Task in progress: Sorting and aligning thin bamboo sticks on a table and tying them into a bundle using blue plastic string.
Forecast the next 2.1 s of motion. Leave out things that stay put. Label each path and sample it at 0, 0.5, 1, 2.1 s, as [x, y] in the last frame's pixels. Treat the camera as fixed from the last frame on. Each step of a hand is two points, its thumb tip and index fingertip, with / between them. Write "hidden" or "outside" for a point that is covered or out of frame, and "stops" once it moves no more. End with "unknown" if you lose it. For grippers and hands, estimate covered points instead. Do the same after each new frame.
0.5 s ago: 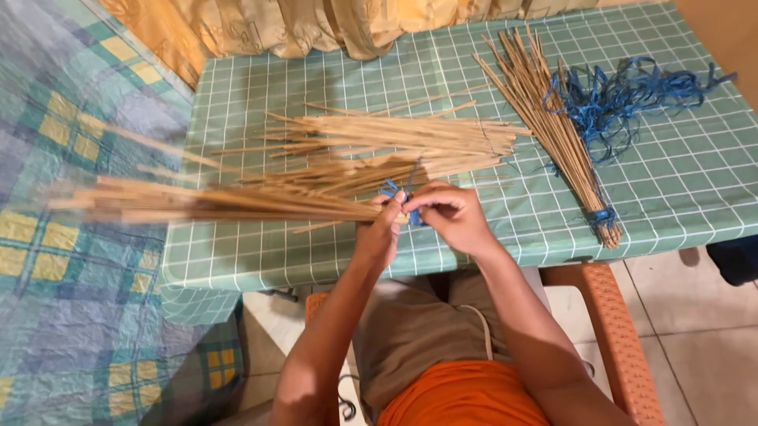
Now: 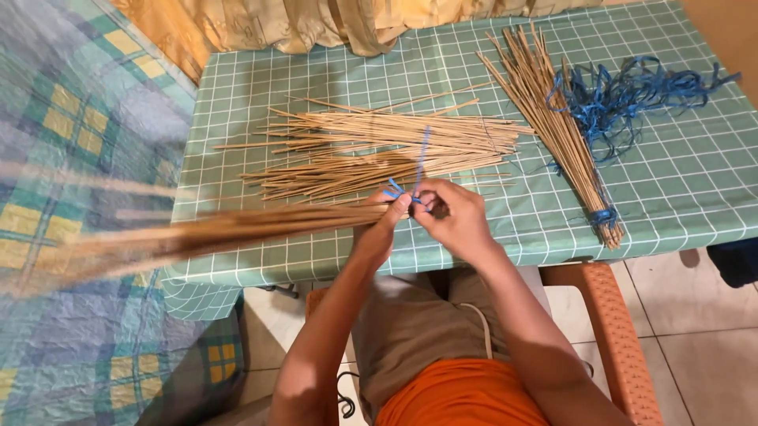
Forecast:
bundle of thin bamboo sticks: [237, 228] [239, 227] [241, 236] [250, 190]
blue plastic string: [410, 198] [420, 208] [412, 205] [414, 216]
left hand: [408, 198]/[404, 205] [424, 207]/[415, 208] [416, 202]/[412, 206] [382, 187]/[387, 211]
right hand: [417, 204]/[416, 193] [430, 211]/[423, 206] [428, 219]/[420, 208] [450, 194]/[451, 194]

